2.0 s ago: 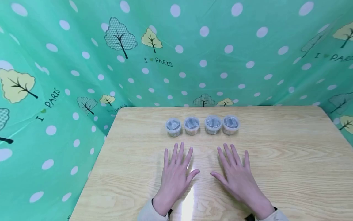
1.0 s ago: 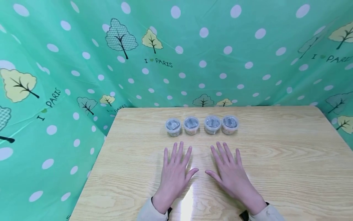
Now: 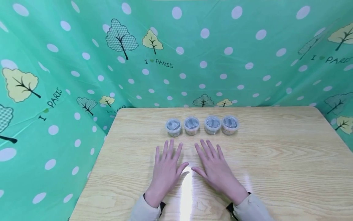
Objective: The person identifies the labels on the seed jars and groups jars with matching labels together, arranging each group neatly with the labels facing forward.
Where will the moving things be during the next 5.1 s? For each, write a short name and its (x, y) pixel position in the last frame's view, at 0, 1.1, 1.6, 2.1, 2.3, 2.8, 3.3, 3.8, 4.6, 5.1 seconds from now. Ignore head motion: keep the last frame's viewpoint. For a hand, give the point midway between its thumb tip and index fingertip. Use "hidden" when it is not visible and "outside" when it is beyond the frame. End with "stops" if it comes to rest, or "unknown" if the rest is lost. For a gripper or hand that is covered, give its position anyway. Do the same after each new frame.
right hand: (193, 157) (177, 144) (172, 142) (172, 137) (172, 136) (170, 135) (171, 134) (170, 134) (170, 135) (172, 135)

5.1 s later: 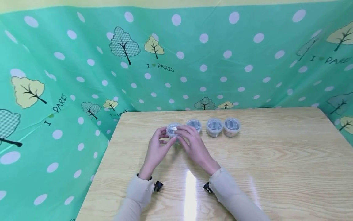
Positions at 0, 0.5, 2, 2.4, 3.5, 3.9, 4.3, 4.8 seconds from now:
clear seed jar with teal label: (175, 133) (179, 135) (187, 135) (187, 136) (196, 139) (197, 141) (199, 142) (201, 142)
left hand: (169, 133) (174, 134) (179, 136) (179, 137) (188, 139) (189, 140) (192, 140) (194, 141)
right hand: (174, 136) (180, 136) (191, 131) (191, 133) (199, 135) (199, 137) (202, 138) (205, 138)

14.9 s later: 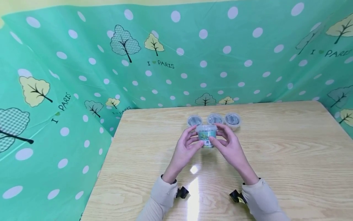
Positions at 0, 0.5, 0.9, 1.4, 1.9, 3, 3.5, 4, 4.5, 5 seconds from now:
clear seed jar with teal label: (206, 136) (206, 136) (205, 136) (204, 136) (199, 137) (189, 141) (188, 143) stops
left hand: (198, 135) (197, 133) (197, 133) (195, 134) (191, 135) (181, 141) (182, 143) (181, 143) stops
right hand: (210, 131) (210, 131) (211, 130) (209, 130) (203, 131) (192, 137) (190, 140) (190, 141) stops

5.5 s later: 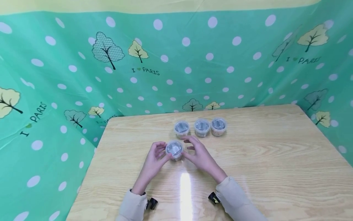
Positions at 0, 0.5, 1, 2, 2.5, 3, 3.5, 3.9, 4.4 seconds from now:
clear seed jar with orange label: (181, 129) (181, 129) (181, 129) (179, 129) (178, 127) (178, 126) (176, 124) (177, 125) (179, 127)
left hand: (166, 149) (167, 140) (169, 132) (173, 126) (171, 125) (170, 123) (173, 123) (173, 122) (175, 124)
right hand: (179, 146) (185, 137) (185, 133) (184, 132) (184, 132) (184, 130) (183, 129) (183, 127) (187, 127)

